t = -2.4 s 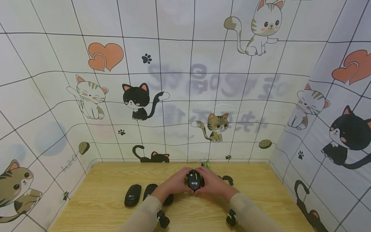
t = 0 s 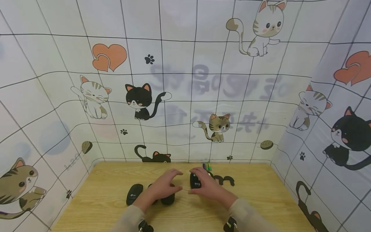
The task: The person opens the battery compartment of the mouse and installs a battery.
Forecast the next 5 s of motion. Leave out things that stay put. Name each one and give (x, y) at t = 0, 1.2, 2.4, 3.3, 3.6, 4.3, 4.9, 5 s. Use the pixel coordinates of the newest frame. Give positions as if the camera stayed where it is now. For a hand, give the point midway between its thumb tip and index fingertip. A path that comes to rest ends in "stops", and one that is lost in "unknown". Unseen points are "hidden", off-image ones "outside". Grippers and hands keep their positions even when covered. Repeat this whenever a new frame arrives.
black wireless mouse: (168, 198) (168, 198) (167, 195) (173, 187) (176, 186) (182, 185) stops
left hand: (184, 181) (171, 191) (170, 196) (176, 187) (178, 187) (183, 186) (186, 184) (186, 184)
right hand: (191, 181) (173, 193) (170, 197) (177, 188) (179, 187) (184, 187) (188, 183) (188, 183)

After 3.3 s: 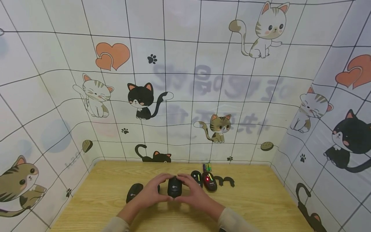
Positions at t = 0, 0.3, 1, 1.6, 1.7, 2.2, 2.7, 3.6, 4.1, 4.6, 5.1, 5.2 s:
black wireless mouse: (174, 187) (178, 186) (183, 185) (185, 184) (185, 184) (186, 183) (188, 186) (187, 187) (188, 188) (187, 189) stops
left hand: (177, 187) (179, 187) (184, 186) (186, 184) (187, 184) (188, 183) (188, 183) (190, 183) (191, 184) (191, 184) stops
right hand: (177, 188) (180, 187) (185, 187) (188, 183) (189, 183) (189, 183) (188, 183) (190, 180) (191, 180) (190, 182) stops

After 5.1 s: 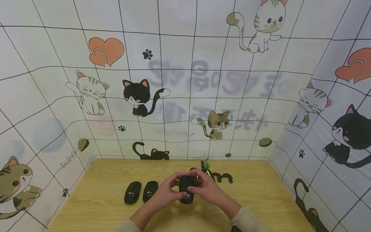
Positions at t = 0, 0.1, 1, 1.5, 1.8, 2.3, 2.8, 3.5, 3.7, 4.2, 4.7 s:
black battery cover: (186, 180) (186, 181) (188, 178) (191, 173) (193, 171) (200, 169) (213, 167) (229, 167) (231, 168) (234, 170) (236, 172)
right hand: (189, 182) (189, 182) (190, 180) (193, 175) (196, 172) (203, 170) (216, 168) (232, 168) (235, 169) (237, 172) (239, 173)

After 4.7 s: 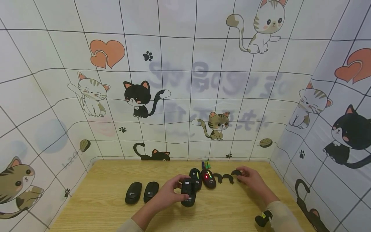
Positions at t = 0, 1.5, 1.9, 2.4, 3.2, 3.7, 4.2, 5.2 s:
right hand: (239, 174) (242, 176) (241, 174) (228, 168) (212, 164) stops

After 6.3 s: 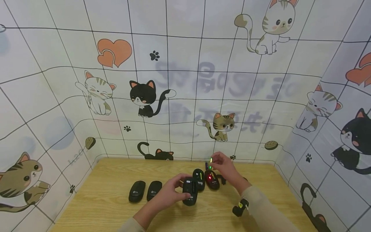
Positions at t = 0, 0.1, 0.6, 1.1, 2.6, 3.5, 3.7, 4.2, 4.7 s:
green and yellow battery: (210, 163) (209, 164) (205, 167) (200, 173) (194, 184) stops
right hand: (213, 161) (212, 162) (207, 166) (202, 171) (195, 180) stops

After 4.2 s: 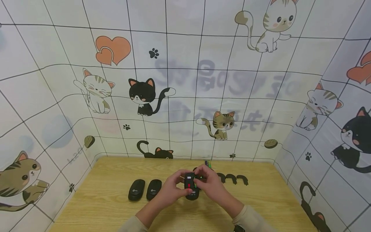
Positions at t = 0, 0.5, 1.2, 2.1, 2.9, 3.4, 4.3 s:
black wireless mouse: (191, 186) (191, 187) (189, 186) (191, 183) (185, 178) stops
green and yellow battery: (195, 182) (195, 183) (193, 181) (194, 179) (188, 174) stops
left hand: (195, 182) (194, 181) (193, 180) (192, 183) (187, 178) stops
right hand: (196, 178) (196, 177) (193, 185) (193, 183) (188, 179) stops

